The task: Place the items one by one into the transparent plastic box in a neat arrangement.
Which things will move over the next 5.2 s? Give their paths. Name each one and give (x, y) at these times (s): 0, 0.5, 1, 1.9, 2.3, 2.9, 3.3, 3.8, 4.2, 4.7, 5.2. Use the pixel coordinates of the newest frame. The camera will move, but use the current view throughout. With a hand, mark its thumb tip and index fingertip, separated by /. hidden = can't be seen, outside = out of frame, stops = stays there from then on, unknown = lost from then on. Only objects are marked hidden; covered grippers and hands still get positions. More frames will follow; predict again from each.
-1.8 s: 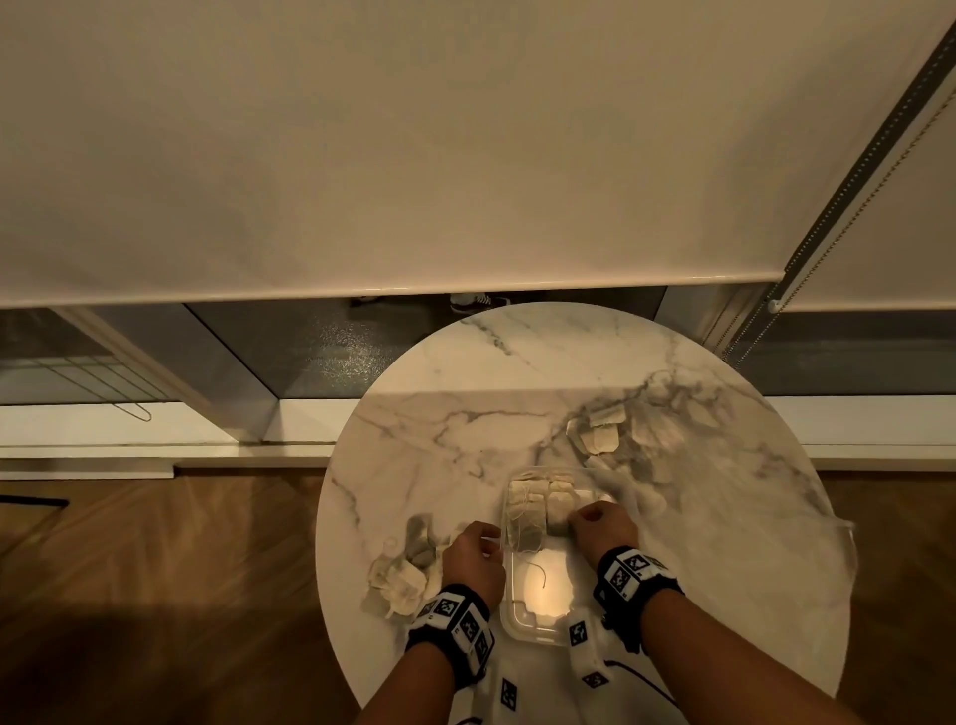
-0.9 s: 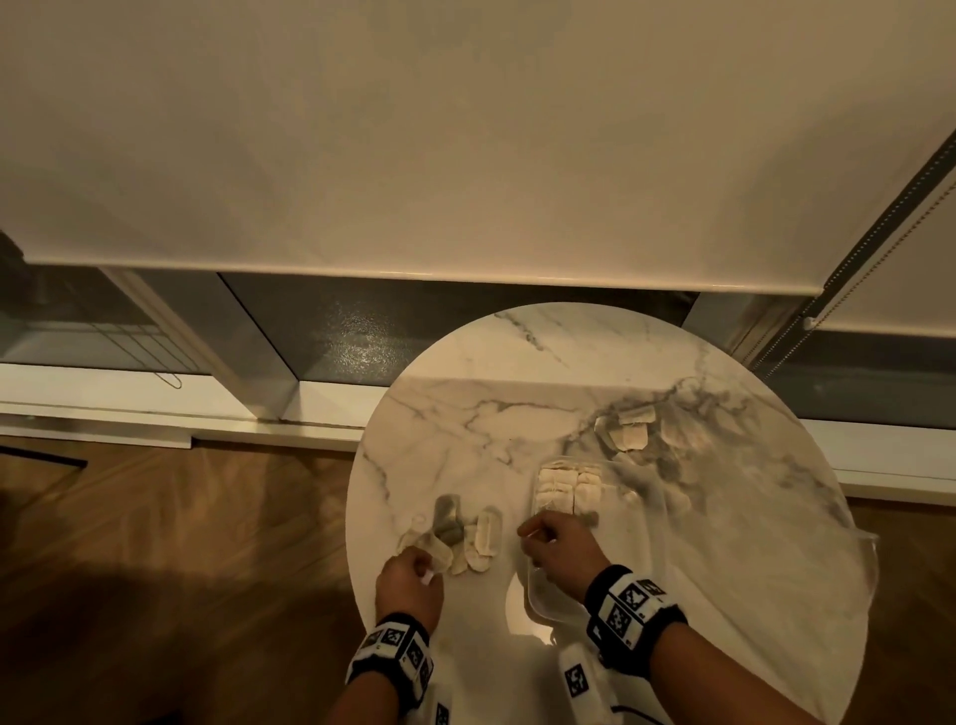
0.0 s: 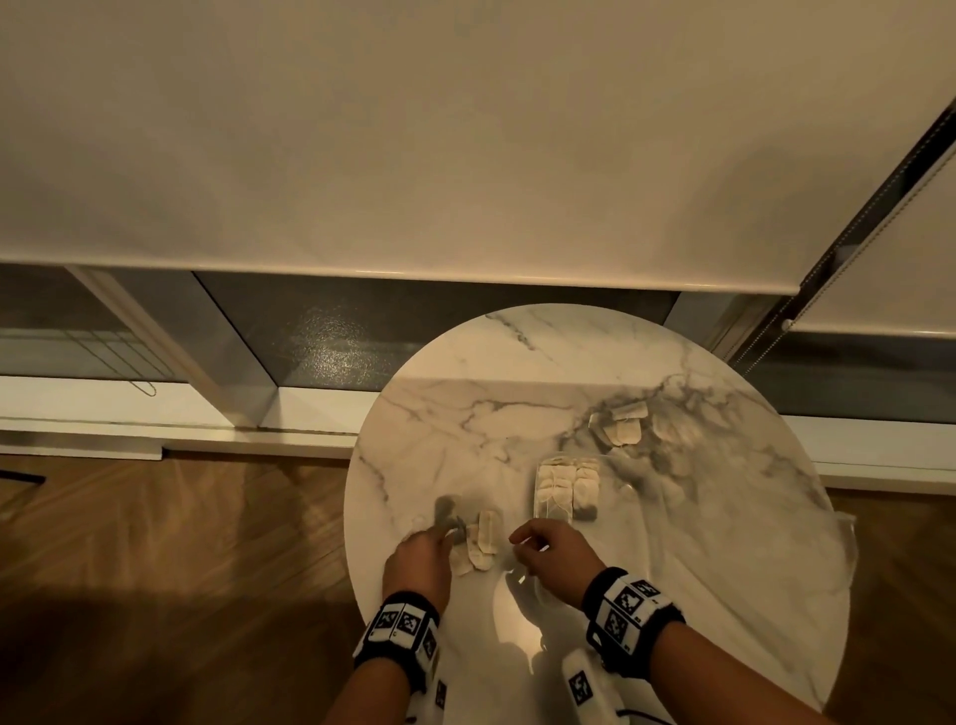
white tea bag: (445, 534) (530, 534) (565, 519) (586, 515) stops
left hand: (452, 529)/(455, 528) (524, 514)/(523, 515) (550, 512)/(545, 508) (530, 551)/(531, 531) (530, 554)/(534, 532) (531, 550)/(534, 529) (530, 552)/(533, 534) (491, 552)/(489, 547) (485, 537)/(477, 536) (481, 537)/(475, 541) (495, 534)/(493, 534)
right hand: (517, 548)/(508, 543) (533, 522)/(533, 527) (576, 505)/(574, 509) (602, 507)/(596, 507) (594, 499)/(593, 498) (593, 506)/(597, 504) (595, 500)/(600, 498) (599, 524)/(598, 515) (593, 549)/(591, 541) (603, 555)/(599, 549) (592, 551)/(587, 546)

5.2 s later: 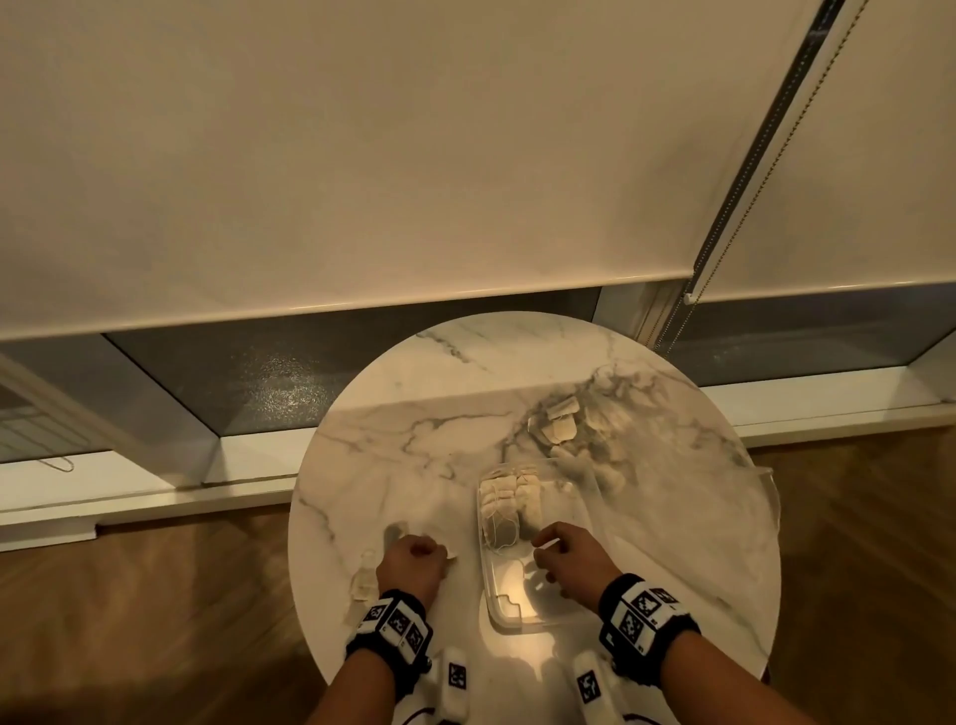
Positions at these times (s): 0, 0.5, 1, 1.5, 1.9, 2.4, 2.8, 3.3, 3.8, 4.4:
white tea bag: (444, 556) (497, 530) (540, 556) (529, 539) (529, 528) (528, 525) (529, 524) (527, 527) (526, 522) hidden
left hand: (443, 553)/(442, 554) (488, 529)/(496, 525) (486, 576)/(476, 550) (467, 583)/(476, 566) (482, 582)/(484, 562) (485, 581)/(488, 563) (485, 583)/(486, 564) (484, 584)/(486, 568) (483, 584)/(485, 567) (458, 580)/(455, 597)
right hand: (537, 553)/(532, 548) (496, 536)/(489, 524) (537, 540)/(540, 544) (536, 528)/(535, 526) (543, 520)/(540, 518) (540, 510)/(541, 507) (541, 526)/(548, 524) (541, 535)/(546, 533) (538, 531)/(536, 538) (516, 533)/(516, 530)

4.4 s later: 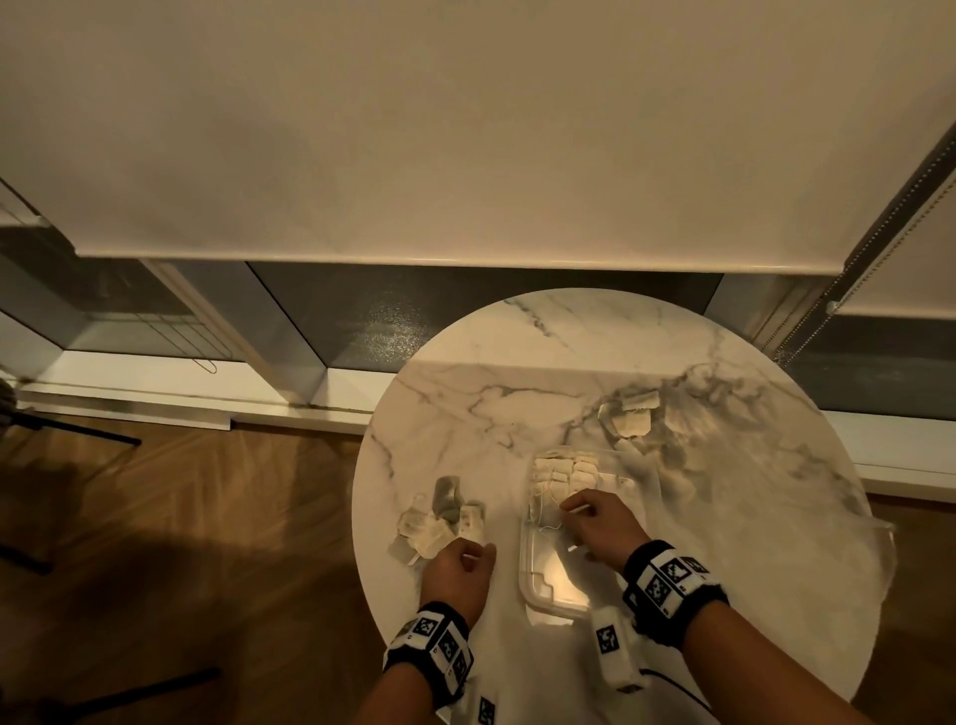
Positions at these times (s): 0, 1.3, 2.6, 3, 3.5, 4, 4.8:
white tea bag: (432, 538) (470, 504) (538, 514) (579, 542) (576, 531) stops
left hand: (492, 544)/(487, 559) (468, 510)/(468, 501) (519, 504)/(514, 496) (527, 556)/(519, 531) (526, 556)/(522, 535) stops
right hand: (559, 515)/(559, 513) (471, 510)/(470, 495) (544, 517)/(540, 522) (590, 543)/(581, 539) (585, 525)/(582, 526) (587, 521)/(586, 518) (588, 516)/(589, 512)

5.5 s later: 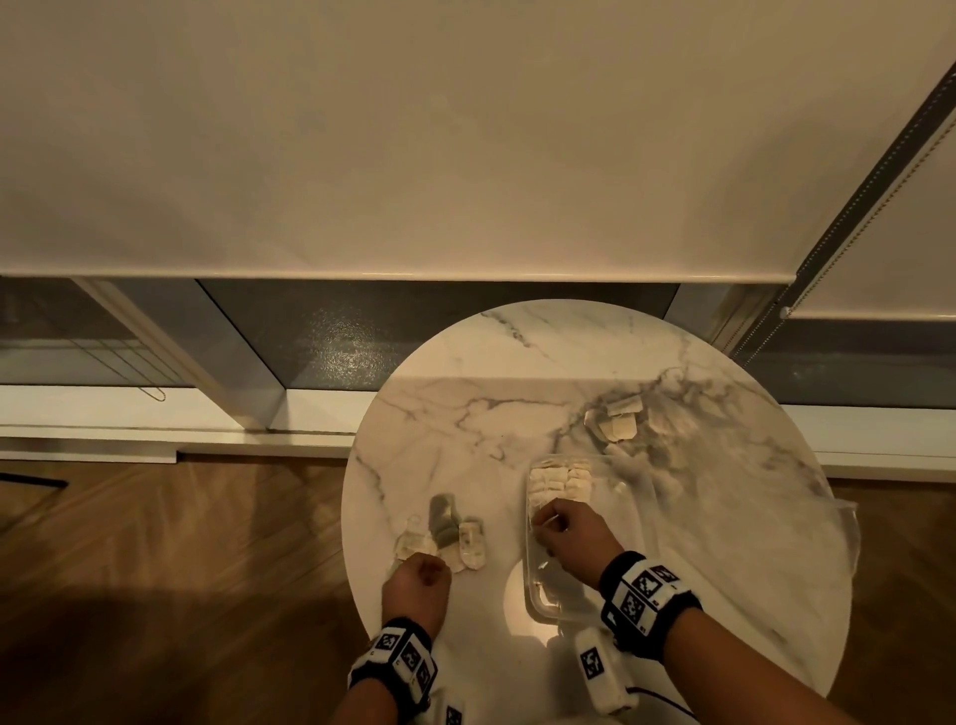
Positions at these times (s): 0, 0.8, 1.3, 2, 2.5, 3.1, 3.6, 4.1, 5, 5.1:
white tea bag: (414, 546) (407, 545) (460, 517) (528, 509) (560, 514) (581, 547) (578, 541) (581, 542) stops
left hand: (445, 570)/(445, 570) (411, 539)/(406, 539) (450, 524)/(448, 512) (440, 553)/(433, 537) (489, 574)/(491, 560) (538, 562)/(529, 549) (533, 566)/(526, 552) (519, 584)/(513, 572) (483, 581)/(491, 550) (484, 584)/(491, 553)
right hand: (538, 533)/(533, 530) (509, 542)/(503, 539) (475, 524)/(480, 524) (533, 508)/(535, 512) (569, 504)/(568, 511) (597, 544)/(586, 539) (585, 526)/(579, 528) (592, 530)/(591, 524) (584, 561)/(601, 555) (579, 558)/(599, 550)

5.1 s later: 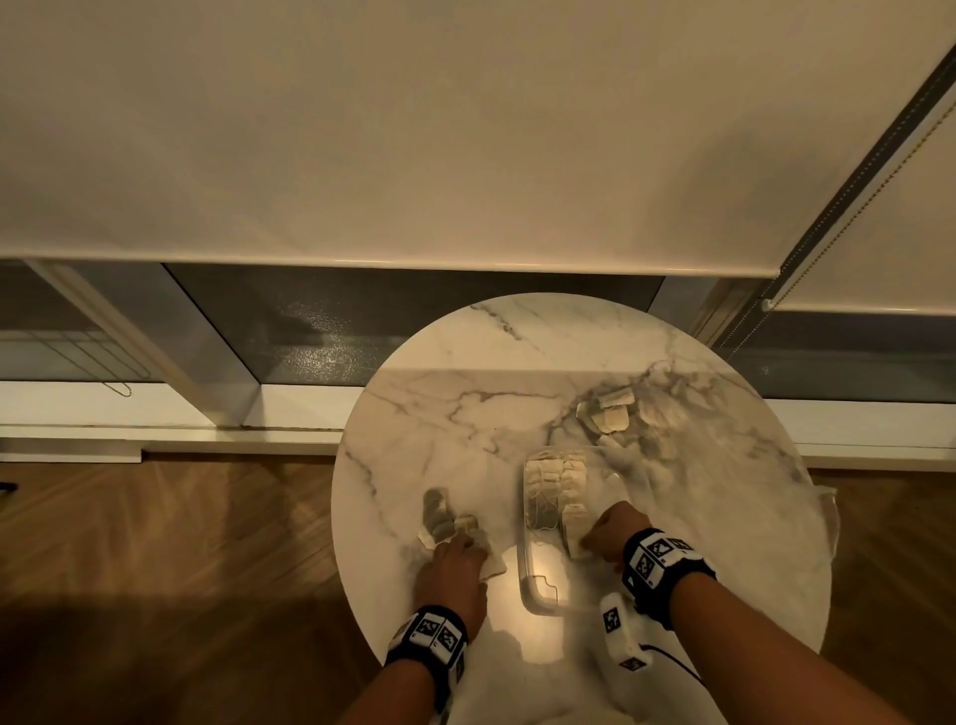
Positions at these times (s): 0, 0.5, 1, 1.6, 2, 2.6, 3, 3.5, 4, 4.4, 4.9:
white tea bag: (490, 562) (491, 563) (491, 560) (488, 550) (485, 560) (481, 569) (483, 563) (483, 556) (480, 549) (485, 522) (548, 493)
left hand: (483, 577)/(488, 546) (480, 571)/(480, 566) (483, 564)/(483, 560) (486, 553)/(481, 551) (482, 562)/(478, 558) (479, 570)/(475, 565) (482, 562)/(477, 559) (483, 554)/(478, 552) (477, 547)/(474, 541) (481, 521)/(479, 519) (543, 486)/(542, 483)
right hand: (576, 548)/(595, 540) (550, 517)/(581, 519) (558, 510)/(573, 512) (563, 505)/(589, 506) (590, 520)/(598, 524) (587, 504)/(588, 511) (581, 516)/(586, 517) (583, 526)/(586, 514) (577, 497)/(582, 500) (585, 481)/(584, 480) (552, 507)/(552, 498)

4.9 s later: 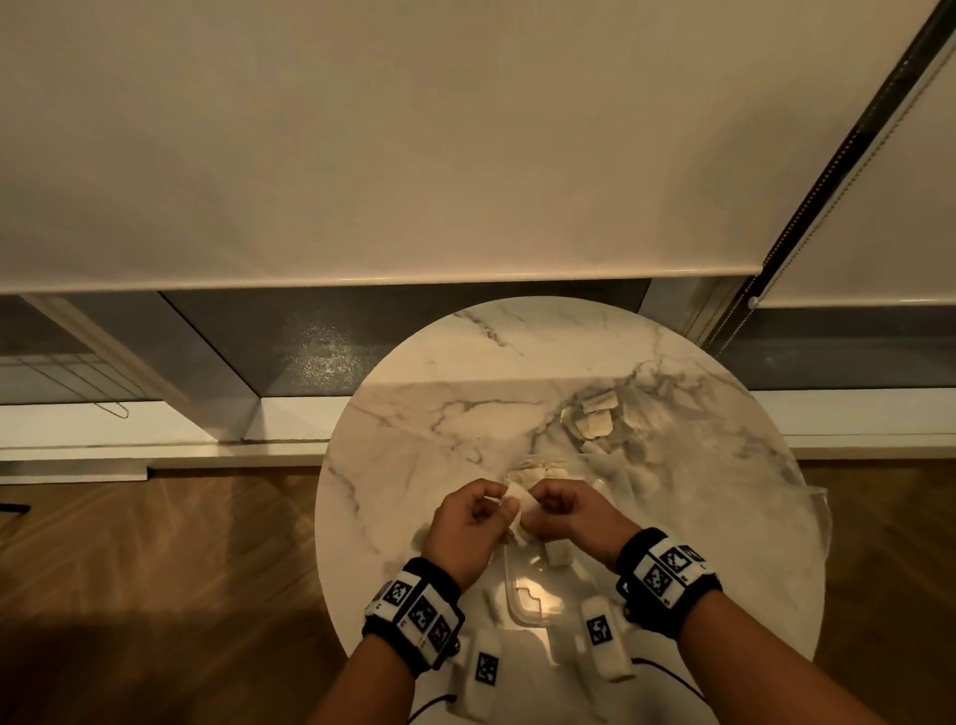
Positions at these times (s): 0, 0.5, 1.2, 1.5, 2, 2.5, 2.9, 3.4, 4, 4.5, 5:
white tea bag: (518, 508) (525, 510) (520, 547) (524, 549) (529, 536) (525, 529) (540, 531) (524, 522) (523, 525) (521, 519) (518, 531)
left hand: (513, 501)/(511, 498) (500, 495)/(506, 498) (484, 499)/(486, 501) (527, 484)/(525, 483) (498, 522)/(490, 498) (503, 538)/(490, 514) (529, 535)/(530, 518) (566, 577)/(543, 553) (565, 572)/(541, 552) (551, 559)/(549, 551) (486, 592)/(480, 570)
right hand: (524, 522)/(524, 513) (531, 516)/(529, 501) (542, 539)/(539, 535) (544, 546)/(534, 534) (548, 546)/(545, 536) (539, 535)/(541, 529) (570, 529)/(569, 520) (558, 547)/(572, 547) (564, 538)/(565, 539) (562, 540)/(565, 536) (558, 547)/(554, 548)

